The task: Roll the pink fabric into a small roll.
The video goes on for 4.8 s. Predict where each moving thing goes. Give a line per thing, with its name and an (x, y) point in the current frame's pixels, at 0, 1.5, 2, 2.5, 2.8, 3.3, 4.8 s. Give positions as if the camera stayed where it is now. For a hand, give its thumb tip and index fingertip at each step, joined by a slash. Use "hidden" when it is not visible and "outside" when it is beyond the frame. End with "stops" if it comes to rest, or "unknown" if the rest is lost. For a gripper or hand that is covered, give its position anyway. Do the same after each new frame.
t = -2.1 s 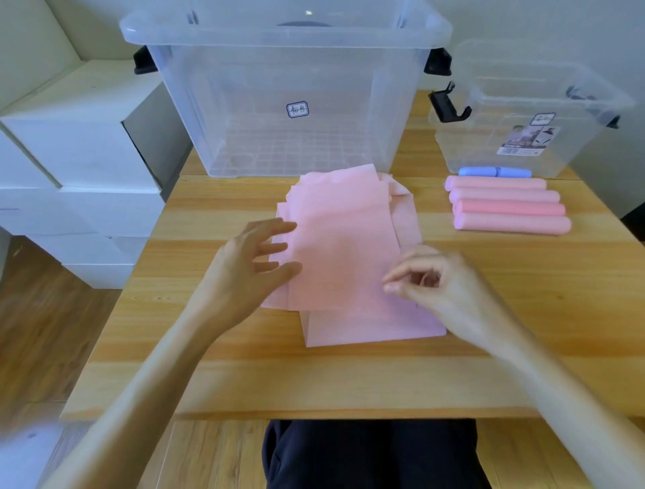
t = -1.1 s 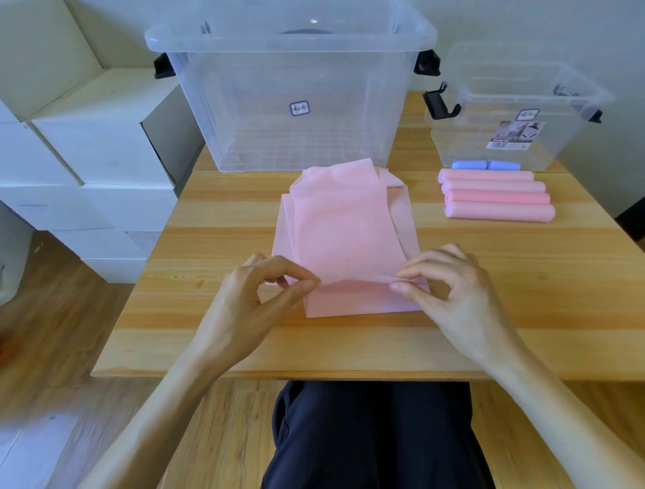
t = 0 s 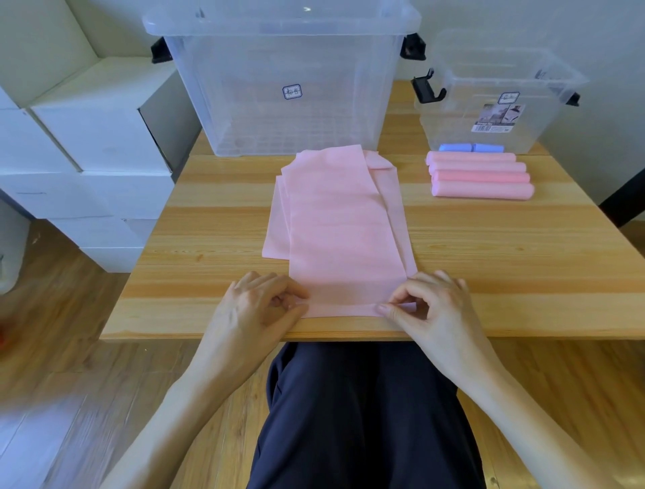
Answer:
left hand: (306, 304)/(308, 302) (326, 310)/(313, 319) (313, 303)/(318, 307) (302, 316)/(313, 312) (311, 310)/(316, 311) (308, 314)/(308, 323) (302, 318)/(305, 318)
right hand: (375, 306)/(394, 317) (375, 302)/(390, 312) (374, 307)/(392, 301) (401, 307)/(388, 308) (387, 302)/(386, 308) (379, 308)/(390, 315) (393, 309)/(388, 311)

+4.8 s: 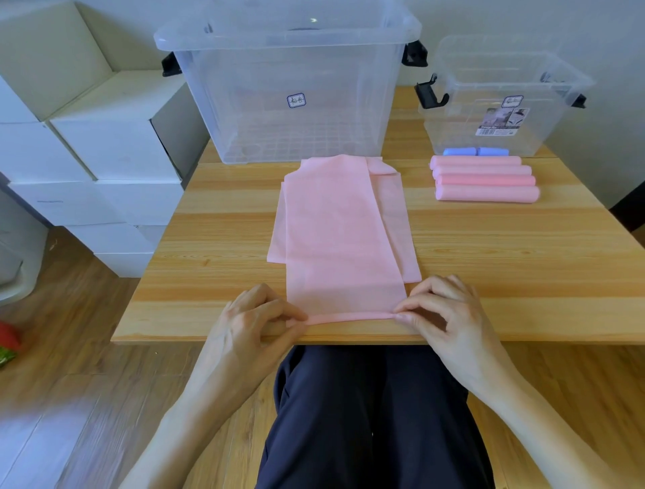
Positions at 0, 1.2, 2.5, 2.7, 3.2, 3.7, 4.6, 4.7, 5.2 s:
left hand: (305, 321)/(308, 321) (294, 309)/(300, 306) (300, 308)/(301, 313) (294, 306)/(299, 308) (300, 307)/(308, 310) (288, 304)/(305, 307) (302, 315)/(305, 311) stops

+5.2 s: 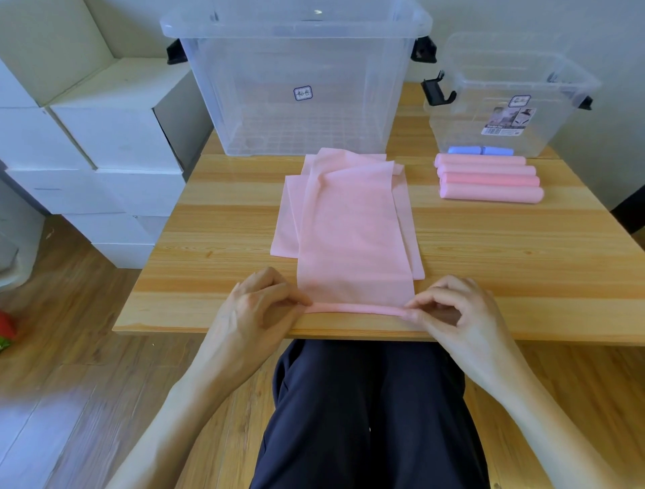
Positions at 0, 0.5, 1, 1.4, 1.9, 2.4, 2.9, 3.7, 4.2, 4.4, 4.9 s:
pink fabric strip: (351, 237) (354, 240) (357, 241) (362, 244) (365, 247) (366, 249) (367, 249) stops
left hand: (304, 307)/(310, 306) (309, 308)/(310, 310) (319, 308)/(314, 313) (311, 299)/(315, 313) (313, 300)/(321, 320) (343, 310)/(367, 310) (354, 304)/(378, 305) (351, 306)/(376, 307) (360, 312)/(373, 305) (360, 309)/(372, 304) (364, 307)/(375, 302)
right hand: (397, 315)/(403, 316) (404, 311)/(411, 316) (412, 313)/(407, 321) (432, 306)/(424, 319) (441, 311)/(420, 324) (439, 319)/(420, 331) (427, 317)/(396, 293) (398, 325)/(385, 318) (400, 313)/(385, 312) (396, 330)/(387, 315) (399, 313)/(386, 314)

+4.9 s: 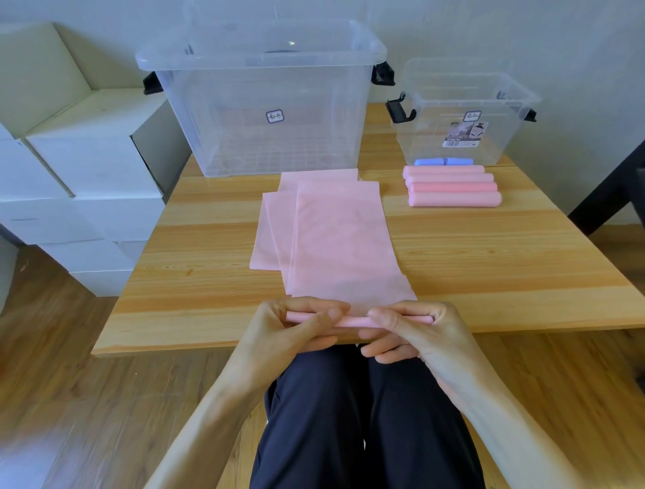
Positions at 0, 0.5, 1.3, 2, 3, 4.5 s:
right hand: (370, 313)/(360, 315) (371, 321)/(363, 308) (376, 311)/(363, 314) (374, 323)/(366, 304) stops

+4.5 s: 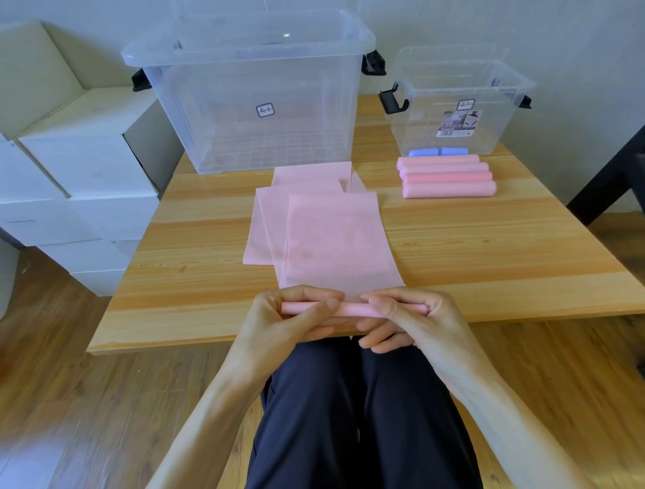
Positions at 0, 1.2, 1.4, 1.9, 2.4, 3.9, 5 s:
left hand: (334, 301)/(343, 299) (323, 291)/(341, 297) (326, 290)/(340, 302) (332, 303)/(345, 295) (332, 303)/(344, 301) (327, 299)/(340, 297) (336, 312)/(343, 299)
right hand: (371, 302)/(359, 295) (372, 302)/(359, 305) (368, 313)/(359, 302) (373, 304)/(363, 306) (375, 302)/(361, 295) (365, 319)/(358, 301) (369, 307)/(360, 307)

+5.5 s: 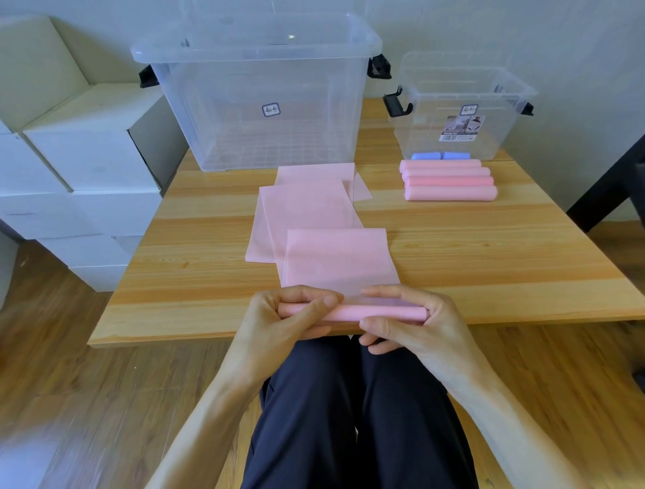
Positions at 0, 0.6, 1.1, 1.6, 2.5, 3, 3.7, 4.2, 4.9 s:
pink fabric strip: (338, 270) (336, 270) (338, 270) (340, 269) (344, 247) (339, 237) (337, 237) (339, 244) (336, 250)
left hand: (333, 298)/(343, 299) (329, 297)/(339, 298) (335, 293)/(343, 293) (335, 289)/(341, 287) (341, 250)/(343, 253) (328, 235)/(333, 235) (324, 233)/(329, 229) (329, 246)/(335, 234) (326, 256)/(332, 248)
right hand: (366, 320)/(359, 298) (368, 309)/(360, 291) (371, 300)/(364, 292) (370, 302)/(366, 281) (376, 250)/(368, 247) (362, 245)/(358, 226) (358, 238)/(352, 223) (365, 233)/(356, 228) (348, 264)/(348, 246)

